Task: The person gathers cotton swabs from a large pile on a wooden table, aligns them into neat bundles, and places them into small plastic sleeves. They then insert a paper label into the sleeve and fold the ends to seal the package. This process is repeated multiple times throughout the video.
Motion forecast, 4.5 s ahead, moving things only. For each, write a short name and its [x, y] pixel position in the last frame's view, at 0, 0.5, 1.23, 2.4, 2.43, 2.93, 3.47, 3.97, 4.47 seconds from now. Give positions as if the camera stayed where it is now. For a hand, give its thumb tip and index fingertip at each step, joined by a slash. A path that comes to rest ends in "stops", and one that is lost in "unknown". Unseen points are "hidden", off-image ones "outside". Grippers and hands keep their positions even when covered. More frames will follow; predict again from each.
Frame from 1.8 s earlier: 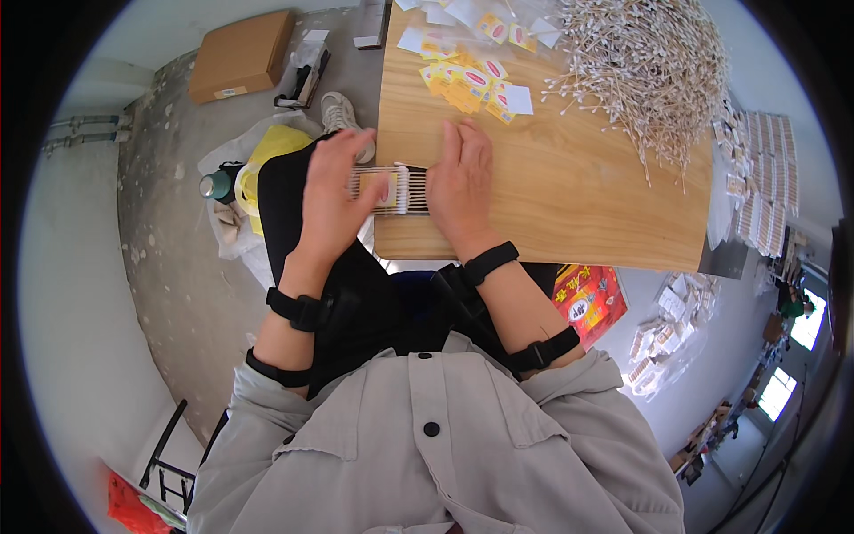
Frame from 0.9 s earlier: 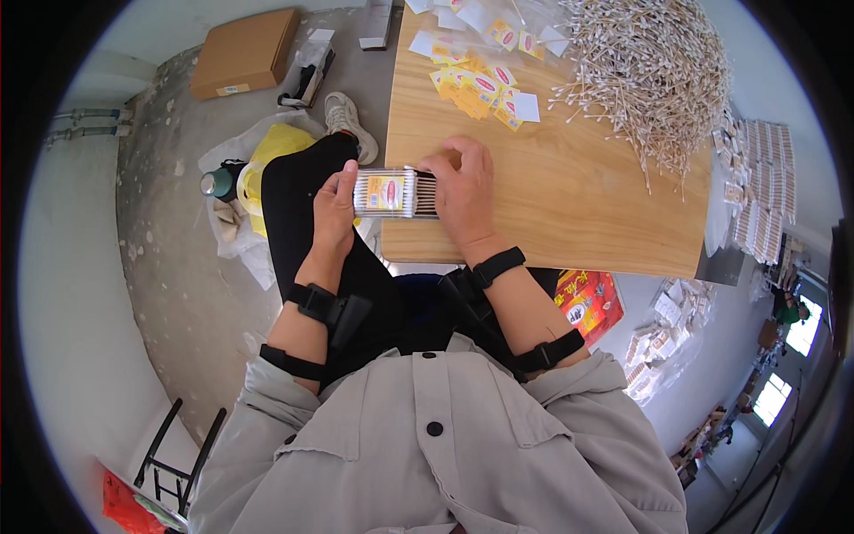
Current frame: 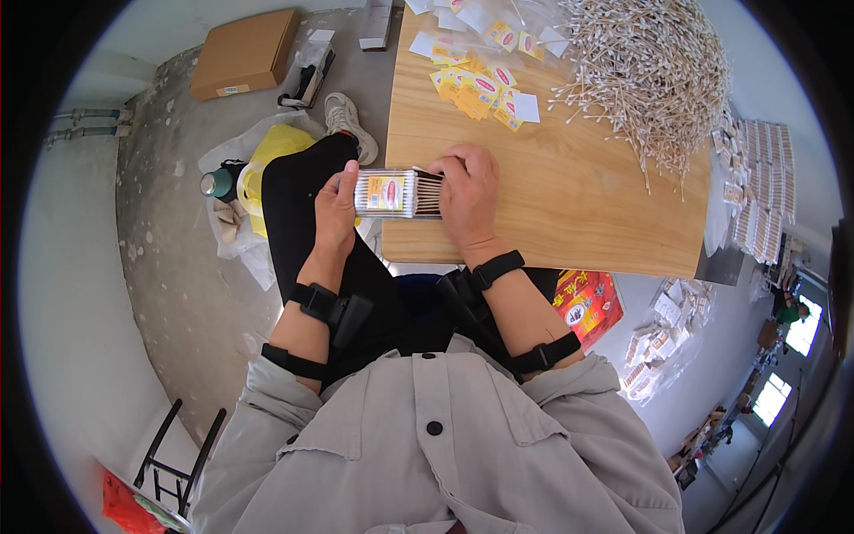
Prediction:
bunch of cotton swabs: [427, 194] [427, 195] [425, 194] [441, 194] [442, 195] [451, 196] [452, 197] [451, 196] [438, 195]
left hand: [350, 164]/[366, 177] [341, 162]/[350, 169] [401, 181]/[415, 159] [436, 236]/[427, 171] [438, 238]/[428, 171] [459, 260]/[443, 181] [460, 255]/[442, 181] [460, 257]/[445, 180] [338, 161]/[333, 160]
right hand: [448, 172]/[437, 169] [448, 174]/[436, 170] [447, 173]/[438, 168] [469, 180]/[478, 167] [468, 180]/[477, 167] [483, 186]/[480, 176] [474, 196]/[471, 181] [484, 188]/[483, 164] [474, 180]/[475, 150]

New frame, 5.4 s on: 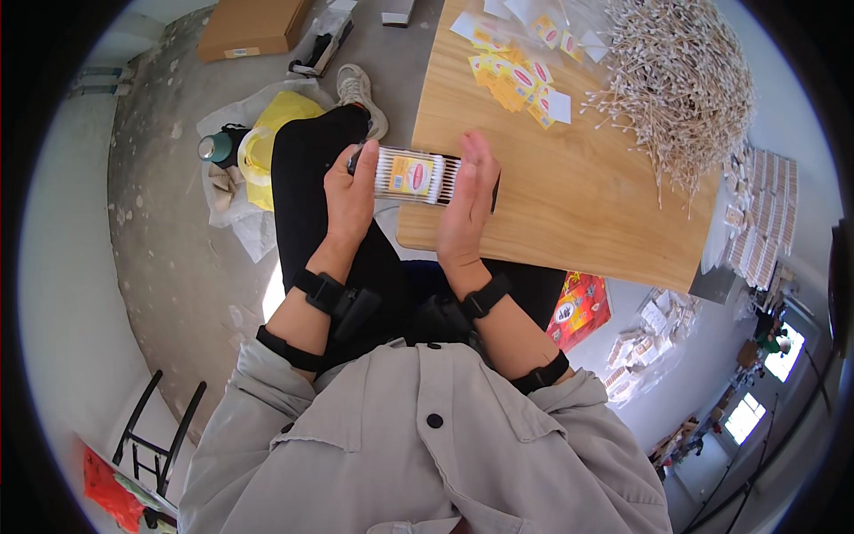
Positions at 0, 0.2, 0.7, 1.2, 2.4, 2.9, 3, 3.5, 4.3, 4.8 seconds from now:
clear plastic sleeve of cotton swabs with yellow label: [407, 175] [406, 174] [408, 174] [405, 174] [379, 172] [381, 171] [375, 172] [274, 195] [406, 237] [406, 203]
left hand: [373, 144]/[382, 158] [371, 144]/[380, 157] [369, 141]/[387, 150] [373, 141]/[383, 153] [403, 170]/[400, 162] [391, 163]/[388, 158] [393, 164]/[391, 159] [282, 178]/[284, 162] [414, 238]/[427, 219] [415, 191]/[425, 177]
right hand: [465, 164]/[473, 133] [447, 158]/[453, 127] [462, 154]/[462, 127] [435, 155]/[440, 125] [429, 140]/[422, 111] [416, 140]/[419, 108] [410, 139]/[415, 105] [308, 145]/[295, 105] [448, 261]/[461, 247] [448, 230]/[453, 197]

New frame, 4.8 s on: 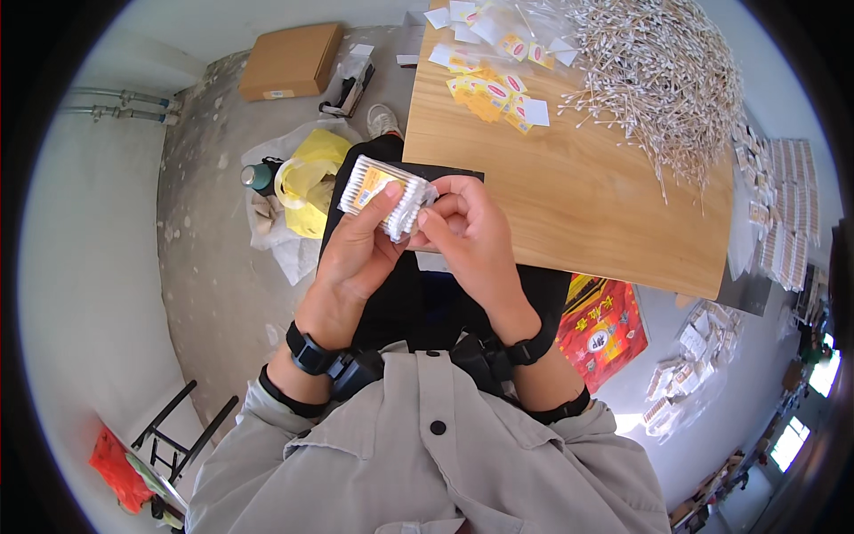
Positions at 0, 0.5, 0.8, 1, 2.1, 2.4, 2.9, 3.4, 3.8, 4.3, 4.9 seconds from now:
clear plastic sleeve of cotton swabs with yellow label: [386, 196] [373, 185] [364, 181] [373, 183] [397, 185] [487, 200] [489, 223] [485, 227] [483, 228] [483, 232] [474, 230]
left hand: [391, 185]/[405, 178] [377, 170]/[383, 161] [364, 166]/[375, 157] [375, 168]/[382, 160] [402, 177]/[406, 168] [453, 215]/[436, 170] [468, 225]/[472, 212] [463, 227]/[464, 218] [465, 230]/[466, 223] [473, 233]/[472, 225] [472, 213]/[472, 221]
right hand: [420, 216]/[426, 191] [395, 231]/[407, 219] [396, 225]/[404, 217] [398, 229]/[409, 220] [439, 212]/[446, 205] [516, 212]/[515, 203] [508, 226]/[510, 217] [506, 232]/[509, 225] [498, 234]/[501, 228] [489, 234]/[493, 225] [489, 216]/[478, 220]

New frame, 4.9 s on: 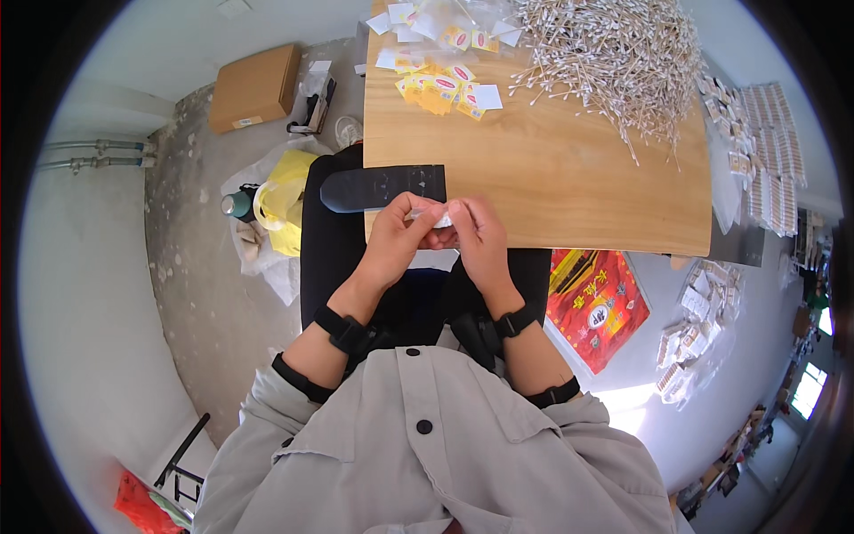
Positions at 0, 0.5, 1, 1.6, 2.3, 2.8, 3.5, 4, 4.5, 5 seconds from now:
clear plastic sleeve of cotton swabs with yellow label: [442, 222] [439, 216] [443, 223] [439, 221] [421, 218] [427, 215] [443, 211] [446, 215] [450, 220] [435, 230]
left hand: [436, 206]/[438, 214] [439, 227]/[438, 204] [436, 228]/[434, 219] [427, 222]/[429, 212] [428, 227]/[429, 208] [431, 228]/[434, 209] [447, 225]/[445, 209] [452, 227]/[448, 213] [449, 233]/[441, 207] [445, 264]/[403, 218]
right hand: [454, 206]/[445, 211] [461, 198]/[445, 206] [448, 224]/[445, 213] [454, 204]/[439, 206] [438, 188]/[437, 173] [448, 190]/[447, 178] [440, 157]/[449, 145] [441, 170]/[449, 159] [441, 227]/[443, 196] [479, 212]/[446, 188]

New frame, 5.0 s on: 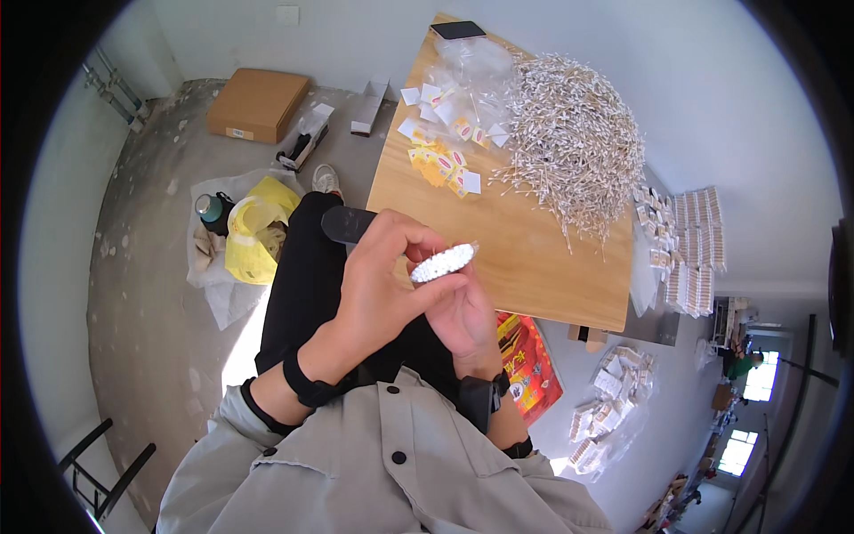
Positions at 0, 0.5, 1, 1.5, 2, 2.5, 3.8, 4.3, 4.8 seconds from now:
clear plastic sleeve of cotton swabs with yellow label: [443, 263] [451, 271] [447, 274] [442, 273] [443, 272] [455, 275] [449, 292] [445, 278] [421, 271]
left hand: [454, 285]/[437, 243] [460, 281]/[453, 260] [455, 279]/[453, 260] [453, 279]/[453, 259] [459, 282]/[454, 249] [454, 286]/[453, 269] [450, 304]/[464, 273] [433, 287]/[443, 268] [417, 278]/[422, 266]
right hand: [470, 260]/[451, 237] [461, 267]/[444, 245] [449, 268]/[427, 249] [449, 266]/[419, 249] [448, 272]/[432, 248] [464, 277]/[449, 254] [444, 301]/[448, 271] [443, 290]/[448, 265] [422, 280]/[422, 263]

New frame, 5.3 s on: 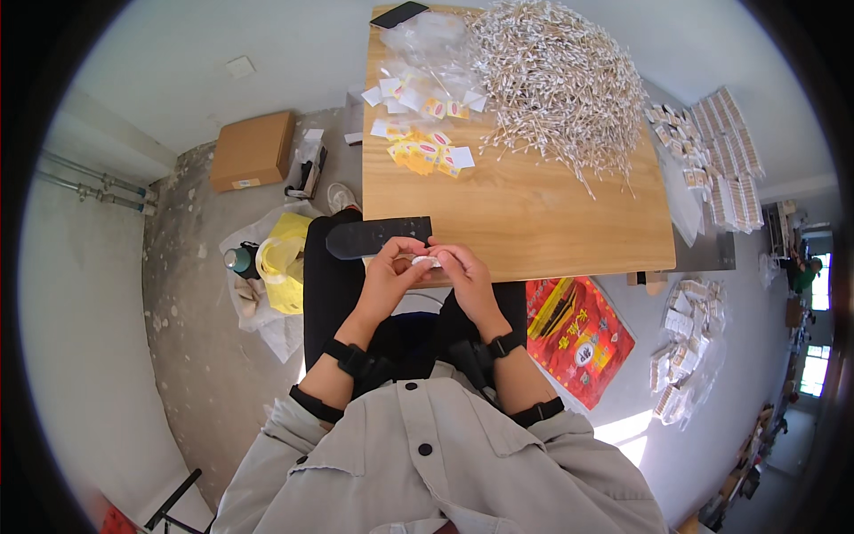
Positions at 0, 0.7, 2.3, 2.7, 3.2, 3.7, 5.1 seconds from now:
clear plastic sleeve of cotton swabs with yellow label: [427, 262] [429, 259] hidden hidden hidden [448, 242] [437, 264]
left hand: [427, 263]/[426, 251] [432, 269]/[435, 251] [403, 256]/[408, 246] [397, 244]/[402, 238] [400, 241]/[405, 236] [426, 255]/[432, 246] [430, 257]/[426, 280]
right hand: [441, 254]/[431, 252] [447, 246]/[431, 249] [415, 227]/[430, 191] [412, 236]/[428, 197] [420, 229]/[430, 197] [440, 253]/[458, 233] [444, 253]/[433, 266]

